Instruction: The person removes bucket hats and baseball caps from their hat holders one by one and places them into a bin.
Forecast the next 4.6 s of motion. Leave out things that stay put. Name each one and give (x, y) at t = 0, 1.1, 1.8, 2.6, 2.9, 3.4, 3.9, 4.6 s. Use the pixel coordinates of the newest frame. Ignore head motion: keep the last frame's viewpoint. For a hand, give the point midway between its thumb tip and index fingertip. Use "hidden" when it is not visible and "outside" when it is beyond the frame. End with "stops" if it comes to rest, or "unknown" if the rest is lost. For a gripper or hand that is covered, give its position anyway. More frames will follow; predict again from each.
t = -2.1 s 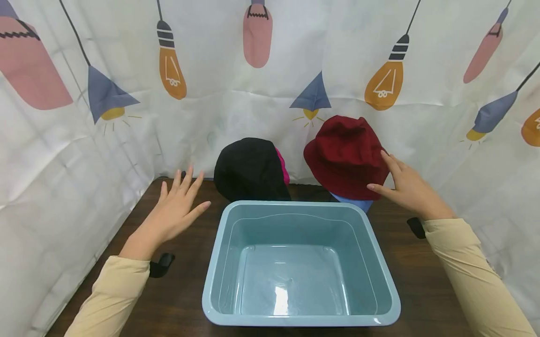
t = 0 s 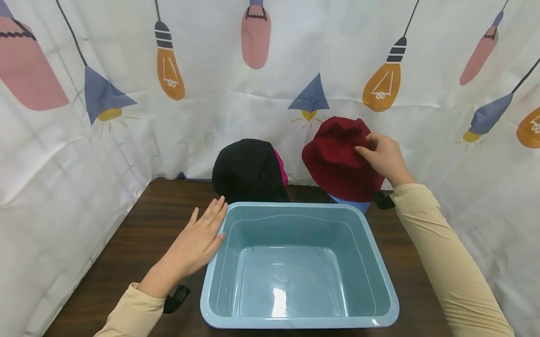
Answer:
dark red bucket hat: (343, 158) (352, 162) (352, 169) (350, 173) (346, 176) (332, 187) (318, 194) (316, 201)
right hand: (354, 146) (365, 136) (358, 150) (354, 158) (348, 164) (327, 196) (311, 216) (297, 244)

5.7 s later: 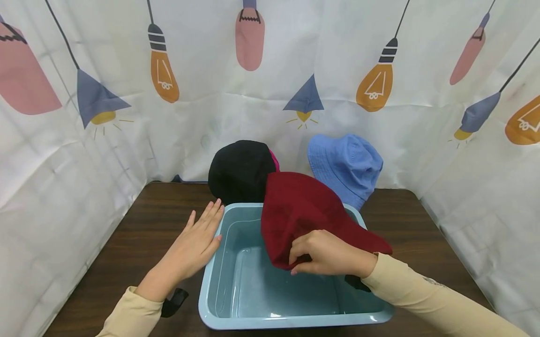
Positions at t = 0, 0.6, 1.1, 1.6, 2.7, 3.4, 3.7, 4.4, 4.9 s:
dark red bucket hat: (307, 217) (300, 225) (268, 261) (271, 270) (275, 271) (273, 272) (273, 271) (278, 272) (278, 272)
right hand: (282, 275) (280, 284) (286, 303) (283, 298) (277, 276) (278, 278) (279, 276) (291, 224) (322, 190)

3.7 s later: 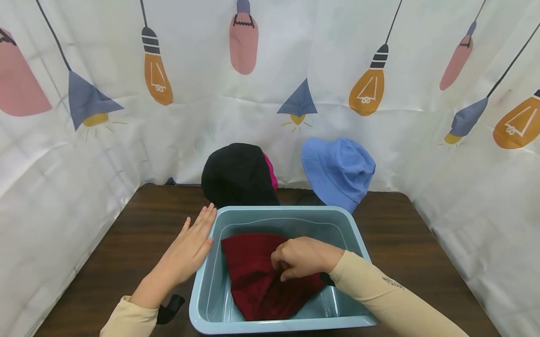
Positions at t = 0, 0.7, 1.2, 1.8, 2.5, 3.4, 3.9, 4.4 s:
right hand: (272, 279) (283, 227) (315, 192) (332, 177) (357, 161) (356, 172) (361, 162) (364, 149)

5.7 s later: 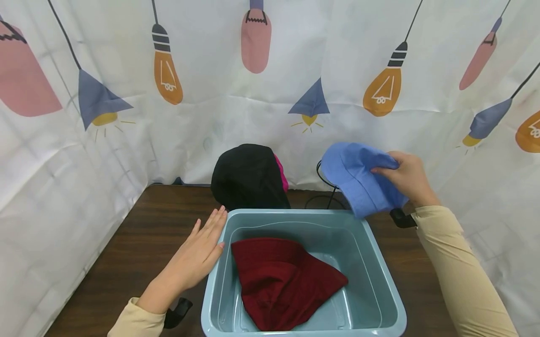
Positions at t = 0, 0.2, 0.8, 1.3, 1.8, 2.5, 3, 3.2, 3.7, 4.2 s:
light blue bucket hat: (364, 178) (368, 175) (360, 169) (347, 179) (335, 193) (318, 213) (313, 220) (310, 225) (305, 240) (300, 262)
right hand: (371, 168) (378, 161) (377, 155) (359, 159) (337, 178) (309, 214) (299, 230) (292, 243) (283, 269) (273, 296)

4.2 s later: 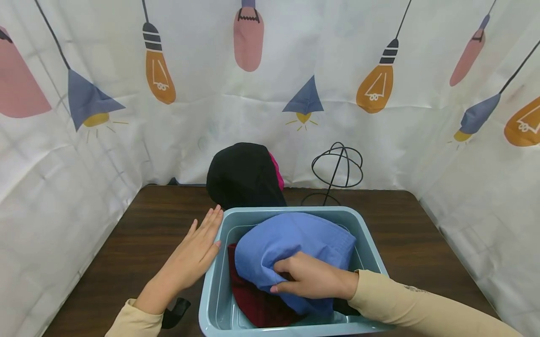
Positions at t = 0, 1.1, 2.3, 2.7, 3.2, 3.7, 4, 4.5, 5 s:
light blue bucket hat: (296, 259) (291, 271) (286, 281) (283, 280) stops
right hand: (269, 294) (265, 276) (248, 289) (247, 279) (248, 263) (248, 236) (247, 211) (240, 183) (235, 186)

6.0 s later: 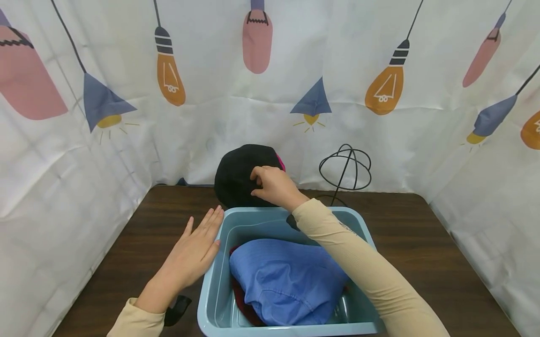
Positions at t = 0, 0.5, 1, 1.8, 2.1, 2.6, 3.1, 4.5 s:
black baseball cap: (249, 176) (249, 175) (249, 175) (253, 173) (253, 170) (260, 173) (270, 173) (298, 161)
right hand: (243, 188) (244, 186) (245, 180) (256, 156) (262, 145) (262, 145) (257, 160) (301, 131)

